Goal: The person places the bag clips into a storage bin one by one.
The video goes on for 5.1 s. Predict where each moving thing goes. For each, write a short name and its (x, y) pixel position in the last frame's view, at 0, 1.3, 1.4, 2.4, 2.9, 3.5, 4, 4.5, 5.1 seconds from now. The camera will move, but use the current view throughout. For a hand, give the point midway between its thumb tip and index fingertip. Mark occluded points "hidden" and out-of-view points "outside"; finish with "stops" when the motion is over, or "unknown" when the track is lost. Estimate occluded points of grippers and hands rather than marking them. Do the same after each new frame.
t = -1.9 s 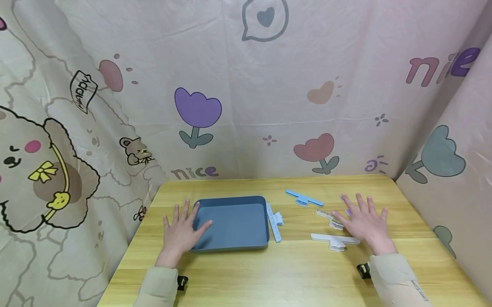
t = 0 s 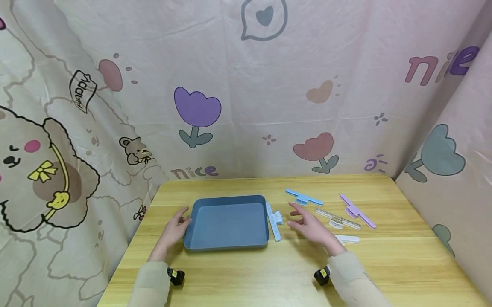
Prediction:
blue-gray rectangular tray: (228, 223) (228, 223) (228, 223) (229, 223) (236, 225) (251, 224) stops
pale blue bag clip: (274, 221) (274, 221) (274, 221) (275, 222) (285, 212) (273, 211) (261, 215) (250, 221) (234, 224)
left hand: (182, 216) (183, 218) (183, 218) (183, 218) (192, 218) (207, 219) stops
right hand: (285, 214) (277, 216) (276, 216) (278, 217) (289, 211) (276, 208) (264, 213) (251, 218) (235, 221)

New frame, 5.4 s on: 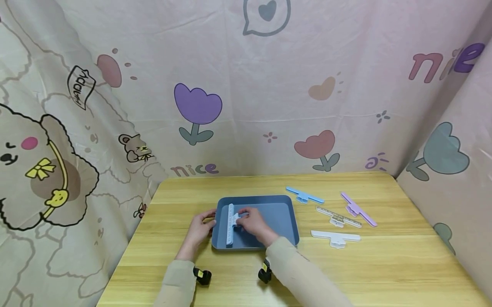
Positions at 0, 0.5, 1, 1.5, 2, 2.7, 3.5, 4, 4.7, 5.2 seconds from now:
right hand: (231, 220) (227, 221) (226, 222) (224, 224) (227, 220) (256, 214) (318, 220) (346, 232) (341, 239) (340, 238)

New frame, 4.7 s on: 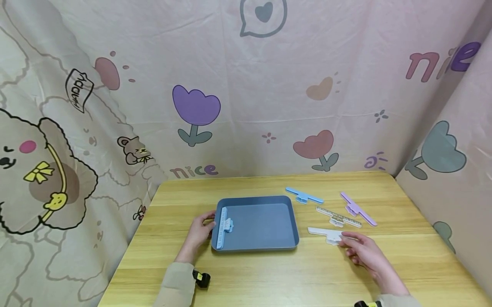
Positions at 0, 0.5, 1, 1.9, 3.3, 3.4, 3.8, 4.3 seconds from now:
white bag clip: (333, 233) (332, 233) (332, 232) (333, 237) (341, 236) (341, 235) (336, 229) (321, 222)
right hand: (341, 239) (340, 238) (339, 238) (340, 242) (351, 236) (351, 234) (345, 229) (329, 220)

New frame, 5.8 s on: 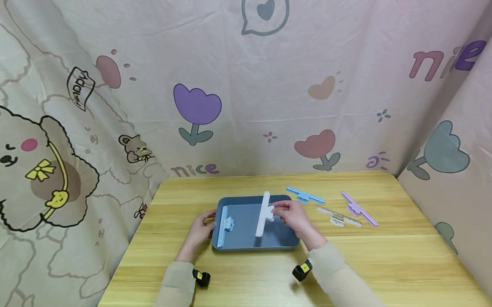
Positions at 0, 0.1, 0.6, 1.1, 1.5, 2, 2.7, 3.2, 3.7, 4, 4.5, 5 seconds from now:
white bag clip: (264, 214) (261, 215) (248, 221) (241, 225) (238, 226) stops
right hand: (267, 210) (264, 210) (250, 215) (241, 221) (237, 223) (235, 222) (237, 221) (244, 216) (271, 211) (295, 211) (328, 220) (342, 221)

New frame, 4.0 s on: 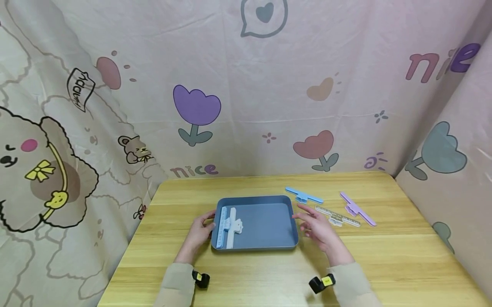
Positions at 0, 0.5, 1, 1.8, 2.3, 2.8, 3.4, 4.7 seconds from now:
right hand: (294, 211) (327, 220) (341, 221) stops

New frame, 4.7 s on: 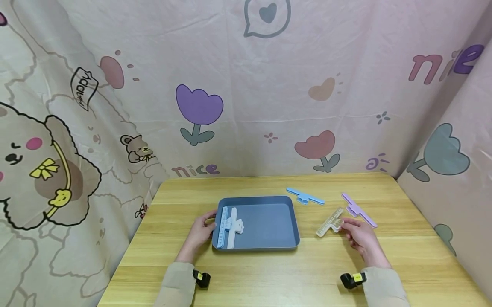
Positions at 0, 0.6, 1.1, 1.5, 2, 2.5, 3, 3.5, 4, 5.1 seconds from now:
transparent bag clip: (331, 223) (328, 221) (318, 217) (307, 214) (292, 212) (280, 210) (263, 216) (251, 224) (246, 226) (244, 226)
right hand: (339, 225) (336, 220) (326, 215) (314, 211) (297, 208) (285, 207) (266, 211) (253, 219) (246, 222) (246, 223)

